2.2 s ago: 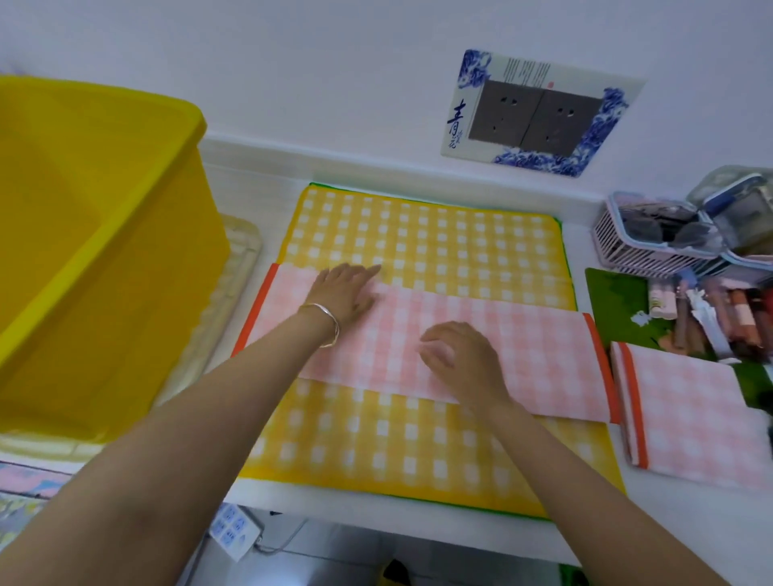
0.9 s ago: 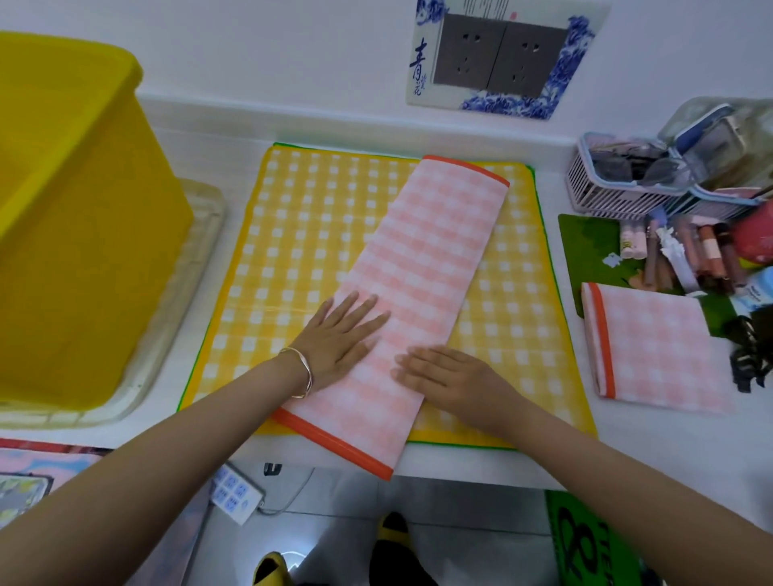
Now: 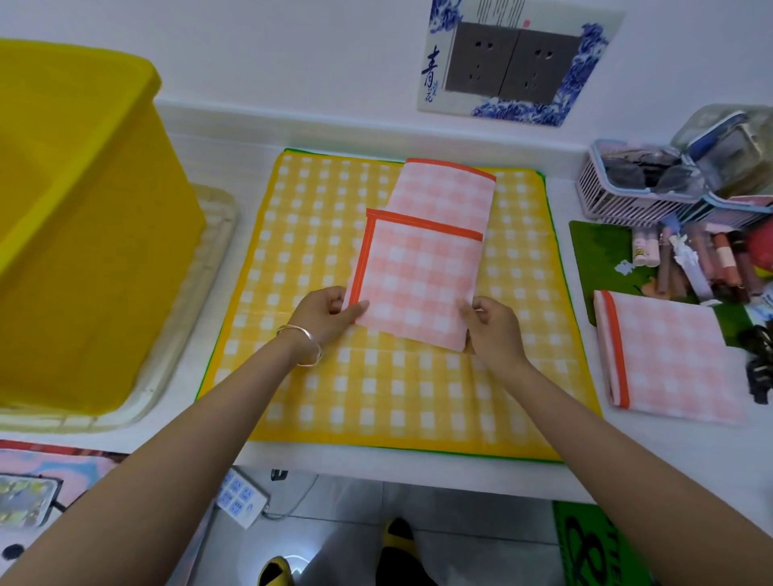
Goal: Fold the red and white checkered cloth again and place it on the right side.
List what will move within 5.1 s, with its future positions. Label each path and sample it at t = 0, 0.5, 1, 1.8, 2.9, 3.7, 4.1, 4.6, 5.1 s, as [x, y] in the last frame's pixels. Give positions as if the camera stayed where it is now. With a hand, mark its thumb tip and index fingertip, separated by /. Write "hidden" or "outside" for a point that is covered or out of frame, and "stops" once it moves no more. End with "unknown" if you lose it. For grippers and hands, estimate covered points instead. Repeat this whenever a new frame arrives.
red and white checkered cloth: [423, 260] [417, 256] [416, 257] [420, 261] [415, 333] [420, 258] [415, 268] stops
left hand: [368, 300]/[348, 316] [379, 308]/[354, 322] [392, 366]/[389, 330] [376, 338]/[393, 311] [330, 381]/[390, 345] [366, 310]/[345, 321] [371, 297]/[347, 308] [391, 342]/[385, 292] [391, 342]/[387, 292]
right hand: [459, 296]/[466, 324] [437, 328]/[431, 301] [415, 362]/[410, 325] [460, 370]/[455, 326] [461, 375]/[442, 340] [453, 308]/[459, 309] [448, 297]/[469, 301] [391, 336]/[393, 294] [466, 339]/[471, 296]

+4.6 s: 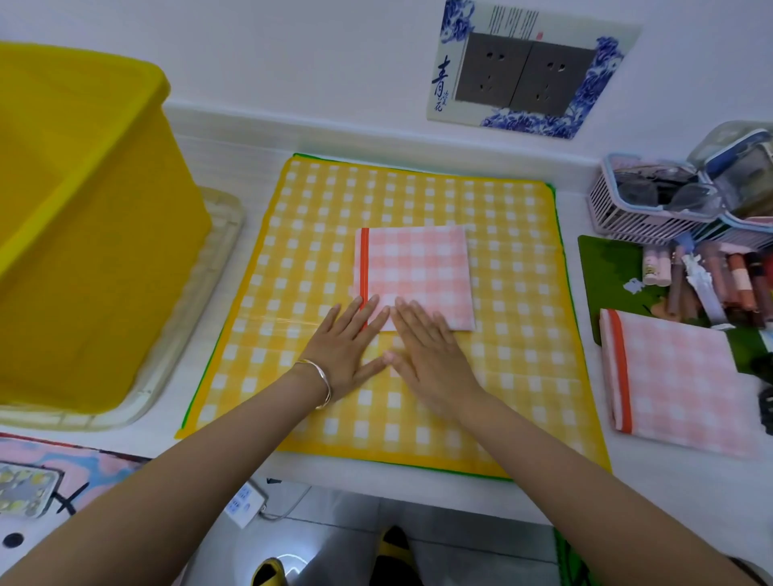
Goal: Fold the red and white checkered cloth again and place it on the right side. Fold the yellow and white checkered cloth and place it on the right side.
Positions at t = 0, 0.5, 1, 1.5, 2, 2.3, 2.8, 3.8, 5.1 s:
red and white checkered cloth: [413, 277] [413, 278] [413, 277] [488, 275] [717, 341] [699, 385] [685, 384] [689, 378] [689, 378]
yellow and white checkered cloth: [344, 290] [344, 290] [344, 290] [344, 290] [344, 290] [344, 290] [344, 290] [344, 290] [403, 297]
left hand: [387, 355]/[385, 303] [388, 355]/[387, 303] [354, 270]/[339, 265] [435, 254]/[428, 266] [640, 314]/[636, 303] [641, 359]/[617, 349] [632, 344]/[608, 333] [542, 337]/[536, 322] [373, 438]/[391, 392]
right hand: [388, 349]/[393, 305] [465, 355]/[473, 310] [464, 270]/[482, 266] [545, 270]/[536, 266] outside/[765, 339] [763, 396]/[750, 389] [747, 389]/[734, 390] [628, 344]/[638, 308] [455, 448]/[436, 420]

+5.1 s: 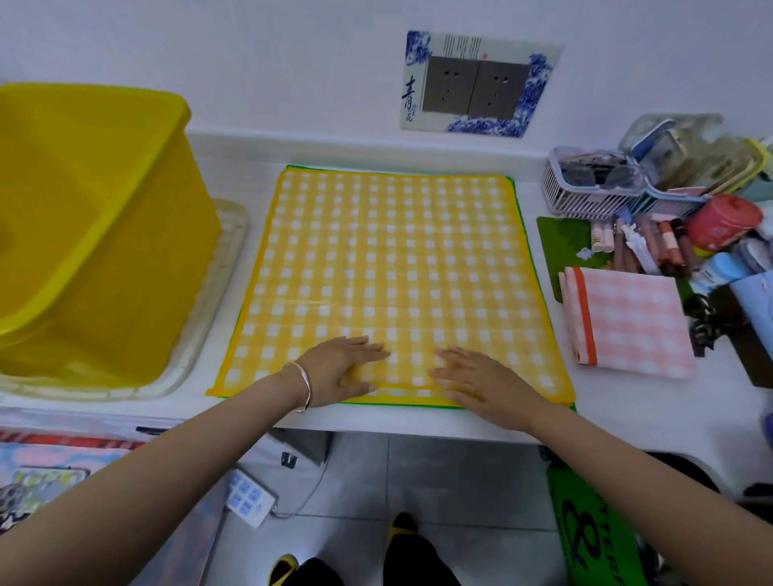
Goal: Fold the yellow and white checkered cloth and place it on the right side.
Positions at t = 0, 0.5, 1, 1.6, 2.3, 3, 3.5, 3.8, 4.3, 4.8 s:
yellow and white checkered cloth: [393, 272] [399, 294] [399, 281] [396, 282] [390, 282] [397, 282] [404, 282] [398, 278] stops
left hand: [378, 386]/[389, 351] [361, 339]/[338, 353] [360, 258]/[362, 254] [394, 315]/[393, 288] [391, 314]/[390, 283] [377, 312]/[378, 283] [304, 310]/[299, 280] [355, 353]/[365, 311] [347, 344]/[365, 314] [340, 338]/[368, 315]
right hand: [446, 388]/[429, 371] [456, 347]/[471, 371] [445, 270]/[451, 273] [422, 295]/[421, 279] [496, 309]/[496, 287] [410, 302]/[411, 280] [409, 305]/[410, 280] [413, 335]/[401, 308] [452, 356]/[433, 336] [458, 346]/[445, 334]

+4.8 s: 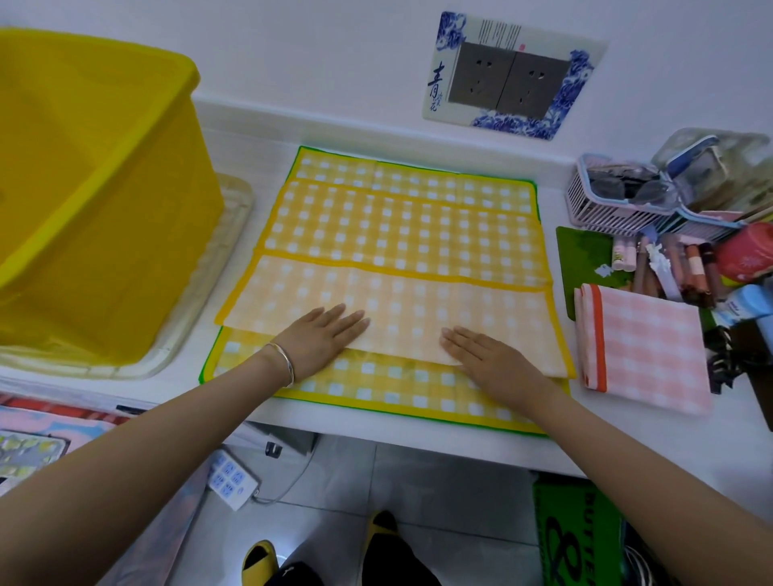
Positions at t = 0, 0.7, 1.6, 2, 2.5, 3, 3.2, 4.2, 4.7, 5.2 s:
yellow and white checkered cloth: [401, 278] [416, 313] [402, 307] [403, 305] [405, 307] [398, 307] [400, 306] [408, 309] [408, 308] [389, 293]
left hand: [336, 335]/[368, 314] [360, 276]/[349, 280] [387, 262]/[381, 245] [399, 301]/[398, 271] [393, 296]/[397, 268] [394, 298]/[396, 269] [392, 297]/[396, 271] [307, 283]/[308, 257] [367, 264]/[354, 251] [347, 275]/[338, 277]
right hand: [460, 356]/[447, 341] [479, 293]/[486, 310] [459, 271]/[462, 273] [433, 279]/[432, 262] [429, 303]/[427, 280] [507, 308]/[508, 287] [477, 297]/[476, 280] [400, 295]/[407, 276] [372, 357]/[369, 335] [438, 312]/[431, 312]

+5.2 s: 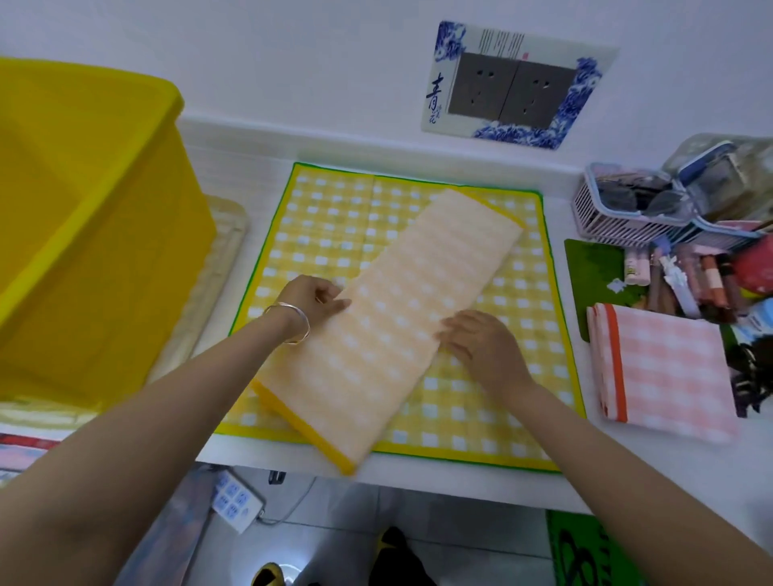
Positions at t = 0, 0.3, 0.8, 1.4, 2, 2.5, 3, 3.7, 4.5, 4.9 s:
yellow and white checkered cloth: [393, 320] [408, 322] [406, 322] [419, 277] [417, 274] stops
left hand: [348, 301]/[338, 305] [362, 333]/[351, 319] [355, 364]/[379, 346] [359, 312]/[351, 338] [366, 318]/[346, 305] [397, 382]/[401, 342] [393, 376]/[399, 337] [407, 325]/[376, 280] [413, 331]/[393, 286] [405, 364]/[393, 335]
right hand: [445, 340]/[438, 338] [475, 372]/[452, 353] [452, 396]/[432, 388] [465, 325]/[463, 350] [468, 315]/[471, 316] [422, 374]/[421, 333] [436, 388]/[433, 344] [466, 297]/[471, 308] [441, 326]/[437, 296] [446, 356]/[440, 313]

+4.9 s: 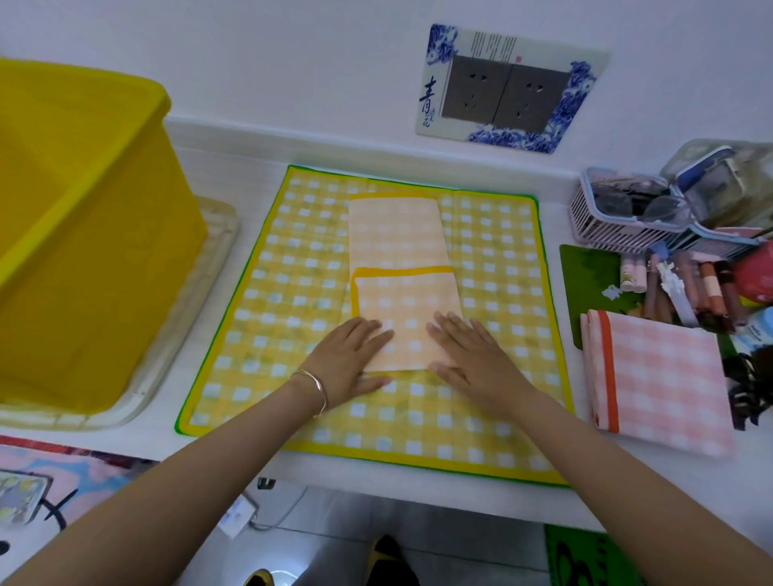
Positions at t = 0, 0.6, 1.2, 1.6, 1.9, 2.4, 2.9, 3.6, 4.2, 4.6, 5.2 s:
yellow and white checkered cloth: [402, 279] [405, 339] [405, 350] [409, 308] [407, 289] [406, 291] [406, 290] [407, 290] [518, 278] [697, 355] [663, 385]
left hand: [392, 370]/[382, 339] [323, 392]/[384, 357] [338, 391]/[372, 350] [360, 335]/[335, 353] [360, 321]/[347, 326] [358, 319]/[356, 276] [366, 318]/[366, 288] [364, 304]/[343, 283] [465, 253]/[467, 268] [629, 330]/[629, 331] [614, 357]/[582, 338]
right hand: [433, 362]/[429, 318] [455, 428]/[435, 403] [463, 375]/[436, 352] [445, 336]/[459, 356] [443, 319]/[452, 331] [440, 317]/[457, 321] [369, 356]/[376, 332] [469, 308]/[478, 300] [554, 284]/[558, 288] [743, 352]/[730, 349] [716, 382]/[716, 374]

